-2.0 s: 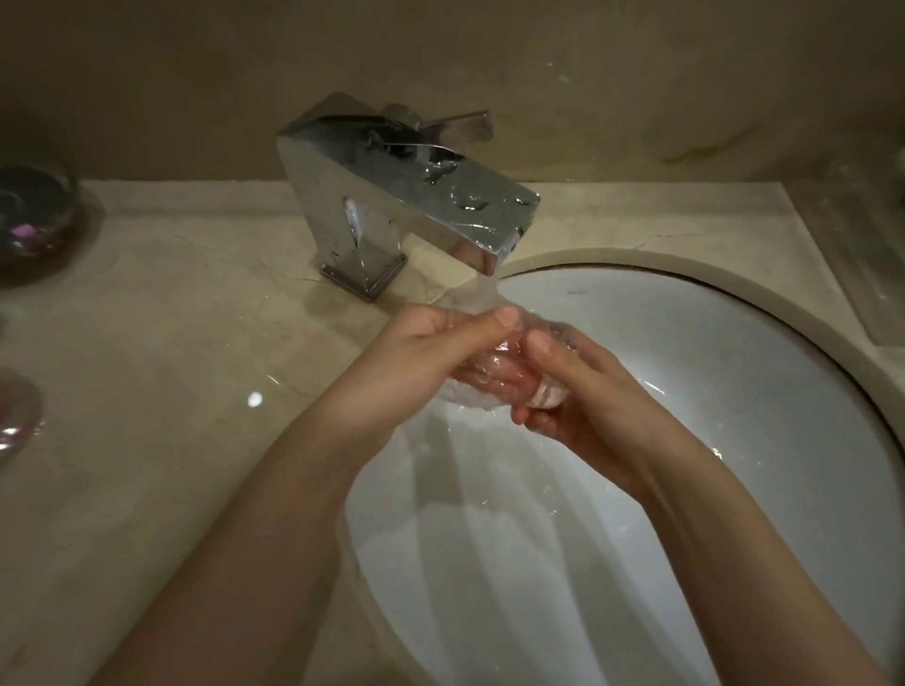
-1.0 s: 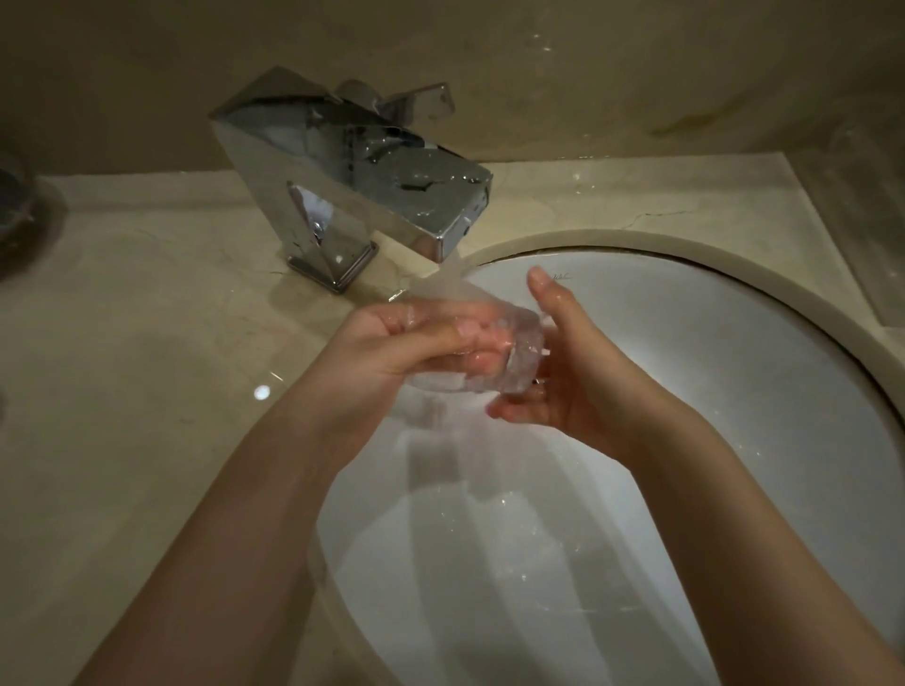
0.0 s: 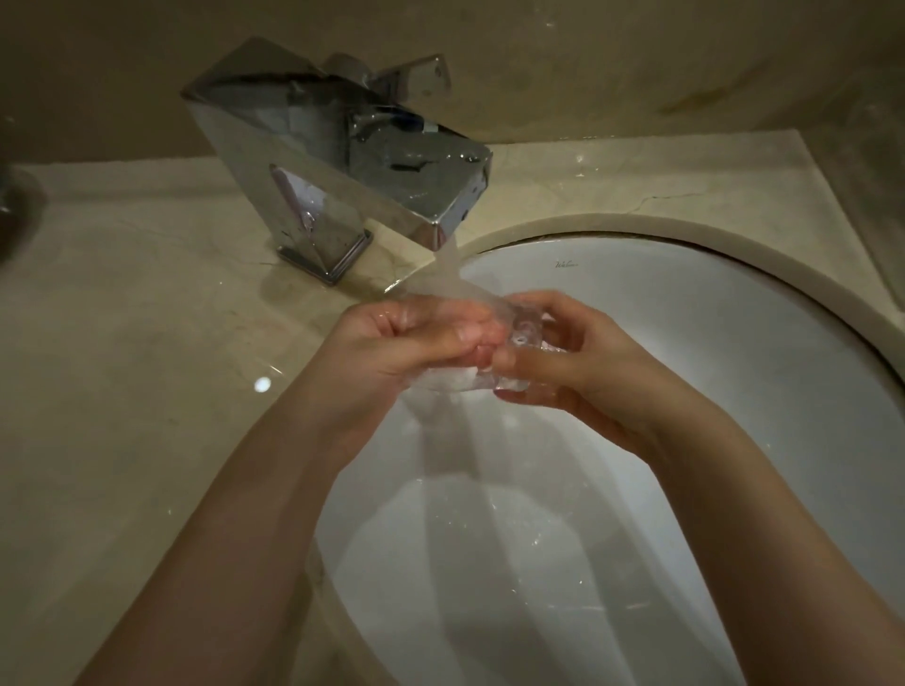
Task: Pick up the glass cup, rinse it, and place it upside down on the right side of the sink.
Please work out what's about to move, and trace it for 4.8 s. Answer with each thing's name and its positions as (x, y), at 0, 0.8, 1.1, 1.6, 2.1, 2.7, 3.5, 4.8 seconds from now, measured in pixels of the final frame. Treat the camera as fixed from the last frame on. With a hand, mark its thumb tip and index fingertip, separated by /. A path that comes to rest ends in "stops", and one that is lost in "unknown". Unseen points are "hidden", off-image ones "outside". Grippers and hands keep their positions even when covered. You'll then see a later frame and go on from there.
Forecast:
clear glass cup: (475, 344) (496, 338) (500, 343) (500, 336) (495, 350) (505, 363) (485, 346) (487, 362)
left hand: (474, 340)/(499, 326) (504, 352)/(521, 318) (513, 368)/(525, 322) (507, 313)/(534, 315) (499, 294)/(510, 339) (536, 313)/(529, 347) (493, 280)/(462, 264) (495, 295)/(490, 309)
right hand: (483, 358)/(482, 320) (524, 275)/(467, 334) (515, 279)/(468, 324) (537, 277)/(496, 332) (545, 322)/(527, 333) (548, 313)/(522, 327) (515, 278)/(446, 314) (525, 287)/(504, 328)

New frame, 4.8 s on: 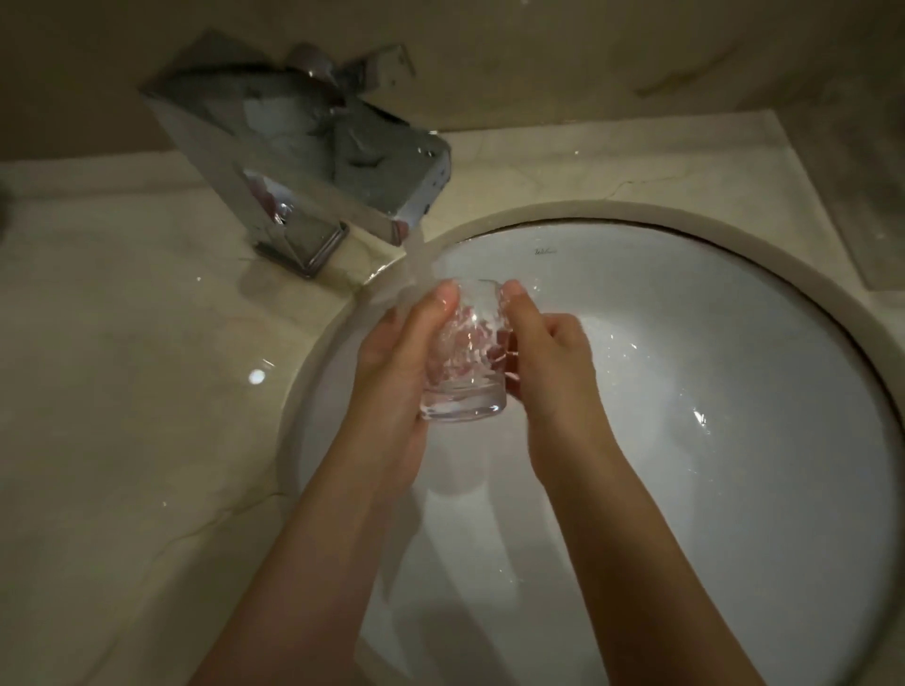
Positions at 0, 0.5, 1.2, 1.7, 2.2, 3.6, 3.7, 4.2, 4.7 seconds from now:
clear glass cup: (465, 351) (412, 356) (436, 465) outside hidden outside hidden hidden hidden
chrome faucet lever: (376, 69) (369, 63) (365, 86) stops
left hand: (469, 285)/(468, 297) (432, 302)/(433, 291) (434, 334)/(485, 402) (648, 463)/(640, 535) unknown
right hand: (500, 276)/(482, 317) (341, 43)/(394, 10) (454, 330)/(482, 343) (673, 510)/(644, 551) unknown

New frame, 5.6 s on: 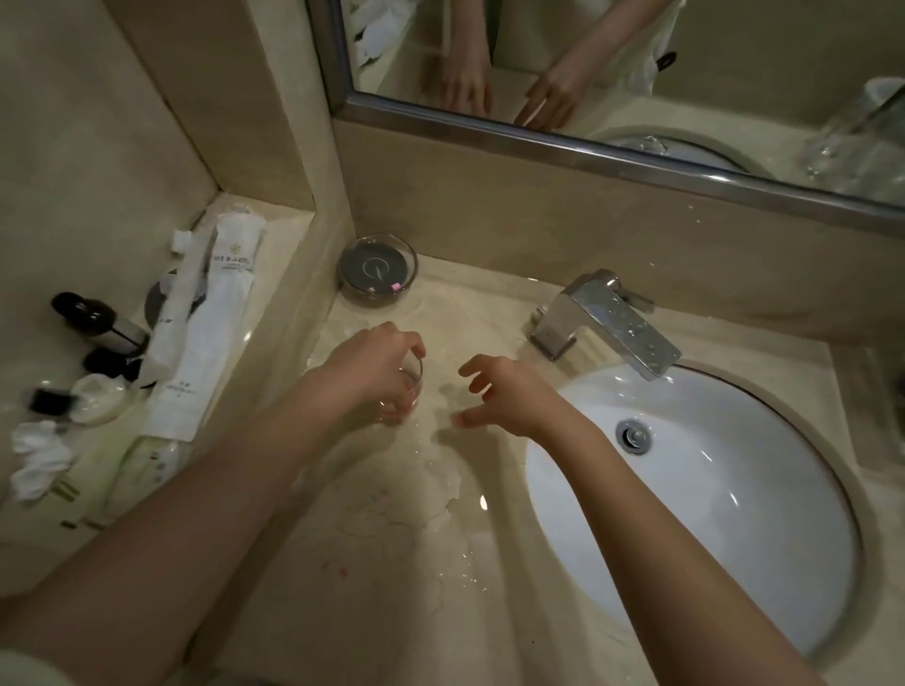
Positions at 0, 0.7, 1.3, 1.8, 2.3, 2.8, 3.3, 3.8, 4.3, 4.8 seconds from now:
clear glass cup with red residue: (394, 385) (571, 438) (602, 414) (603, 406) (608, 412) (620, 413) (627, 403) (633, 407) (620, 402) (611, 407)
left hand: (408, 410)/(421, 354) (617, 465)/(606, 409) (650, 431)/(612, 378) (659, 419)/(614, 371) (669, 427)/(630, 376) (652, 397)/(656, 411) (673, 396)/(677, 376) (684, 404)/(711, 392) (675, 389)/(675, 383) (654, 402)/(656, 407)
right hand: (451, 421)/(457, 369) (659, 443)/(660, 415) (637, 304)/(634, 292) (641, 292)/(638, 286) (647, 388)/(605, 416) (655, 429)/(658, 398) (676, 389)/(647, 396) (674, 390)/(646, 408) (653, 401)/(642, 400) (647, 412)/(645, 400)

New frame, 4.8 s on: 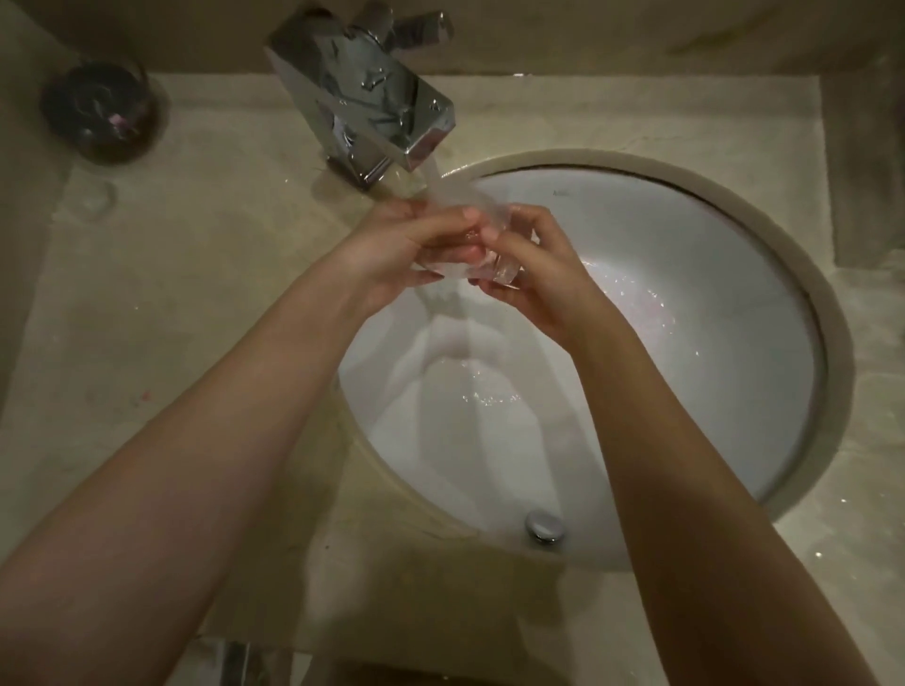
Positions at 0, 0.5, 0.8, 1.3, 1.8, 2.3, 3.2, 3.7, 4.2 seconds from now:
clear glass cup with red residue: (474, 246) (470, 249) (462, 241) (447, 253) (445, 260) (434, 264) (428, 260) (444, 375) (375, 422)
left hand: (478, 216)/(484, 223) (487, 196)/(448, 187) (489, 201)/(442, 183) (432, 204)/(436, 206) (446, 213)/(470, 236) (443, 226)/(435, 230) (416, 226)/(443, 239) (437, 305)/(466, 351) (386, 422)/(367, 352)
right hand: (479, 235)/(492, 222) (497, 224)/(460, 258) (506, 214)/(445, 244) (451, 198)/(448, 247) (452, 202)/(451, 248) (441, 94)/(478, 64) (428, 135)/(442, 116) (432, 313)/(446, 319) (392, 450)/(416, 386)

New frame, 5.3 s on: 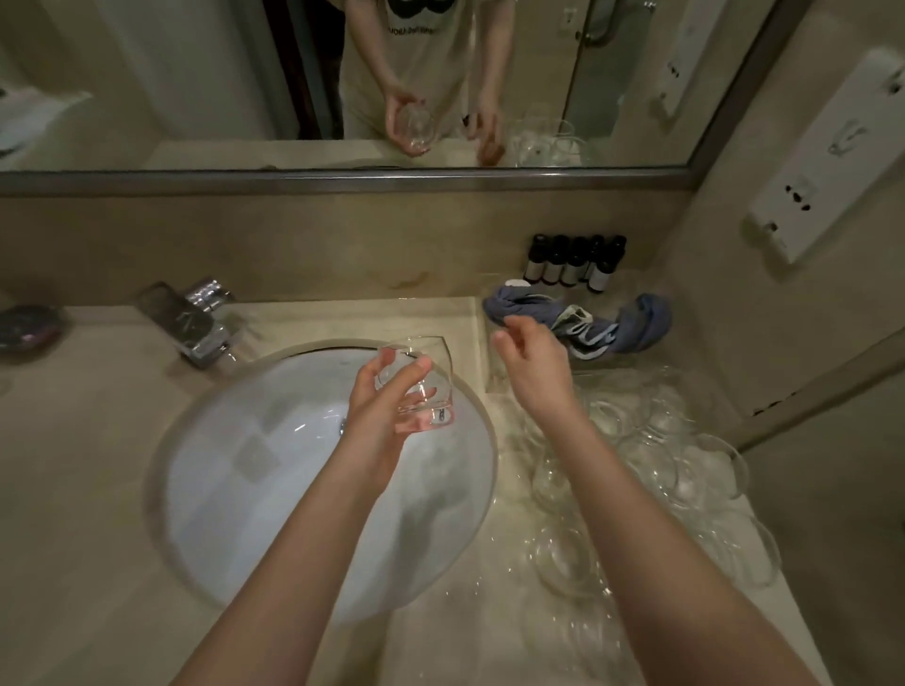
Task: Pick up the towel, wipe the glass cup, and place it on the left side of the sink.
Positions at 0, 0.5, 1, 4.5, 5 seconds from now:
clear glass cup with red residue: (417, 383) (410, 372) (358, 380) (83, 546) (13, 557)
blue-gray towel: (583, 324) (586, 326) (508, 286) (277, 515) (203, 559)
left hand: (429, 361)/(405, 346) (424, 354)/(397, 336) (374, 359)/(352, 340) outside/(154, 459) outside/(136, 428)
right hand: (498, 332)/(506, 319) (512, 334)/(515, 291) (490, 254)/(510, 219) (182, 455)/(254, 453) outside/(49, 518)

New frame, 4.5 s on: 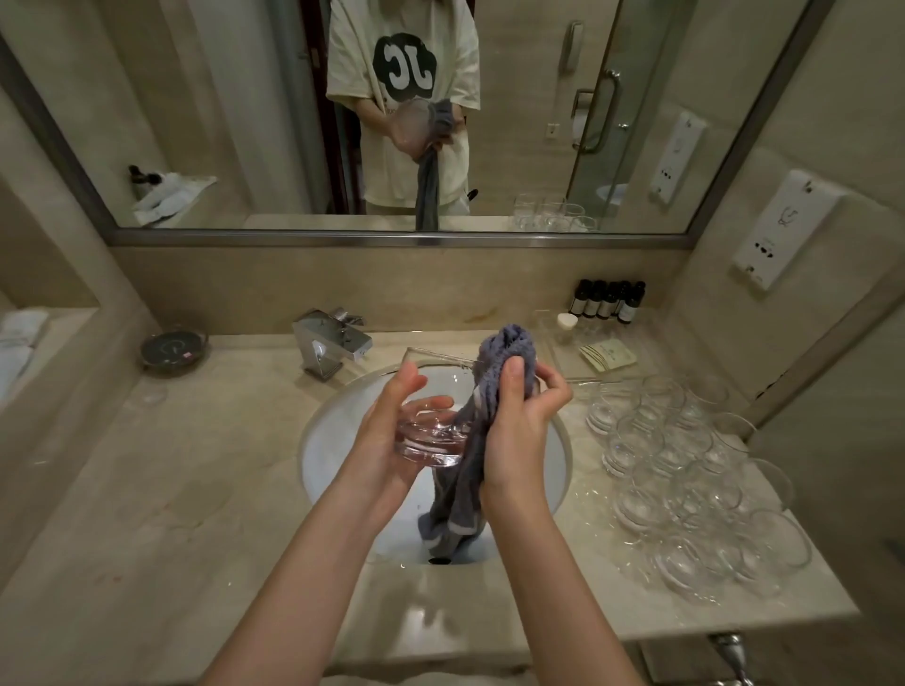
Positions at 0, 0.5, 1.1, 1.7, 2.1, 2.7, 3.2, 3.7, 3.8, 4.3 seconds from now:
clear glass cup with red residue: (436, 410) (412, 409) (408, 414) (411, 417) (417, 407) (407, 404) (397, 408) (388, 409) (386, 410) (379, 413)
blue-gray towel: (478, 436) (466, 436) (461, 482) (439, 494) (439, 494) (428, 495) (420, 499) (425, 498) (439, 497) (437, 500)
left hand: (421, 359)/(441, 378) (414, 365)/(423, 364) (429, 378)/(419, 380) (410, 361)/(399, 394) (415, 337)/(414, 383) (415, 353)/(391, 378) (414, 359)/(398, 374) (404, 369)/(392, 376) (400, 382)/(393, 375) (391, 393)/(384, 375)
right hand: (501, 354)/(519, 363) (465, 364)/(469, 369) (396, 459)/(403, 417) (382, 465)/(385, 427) (402, 438)/(400, 425) (387, 425)/(392, 417) (393, 410)/(382, 418) (411, 392)/(378, 415) (422, 393)/(380, 412) (407, 390)/(377, 418)

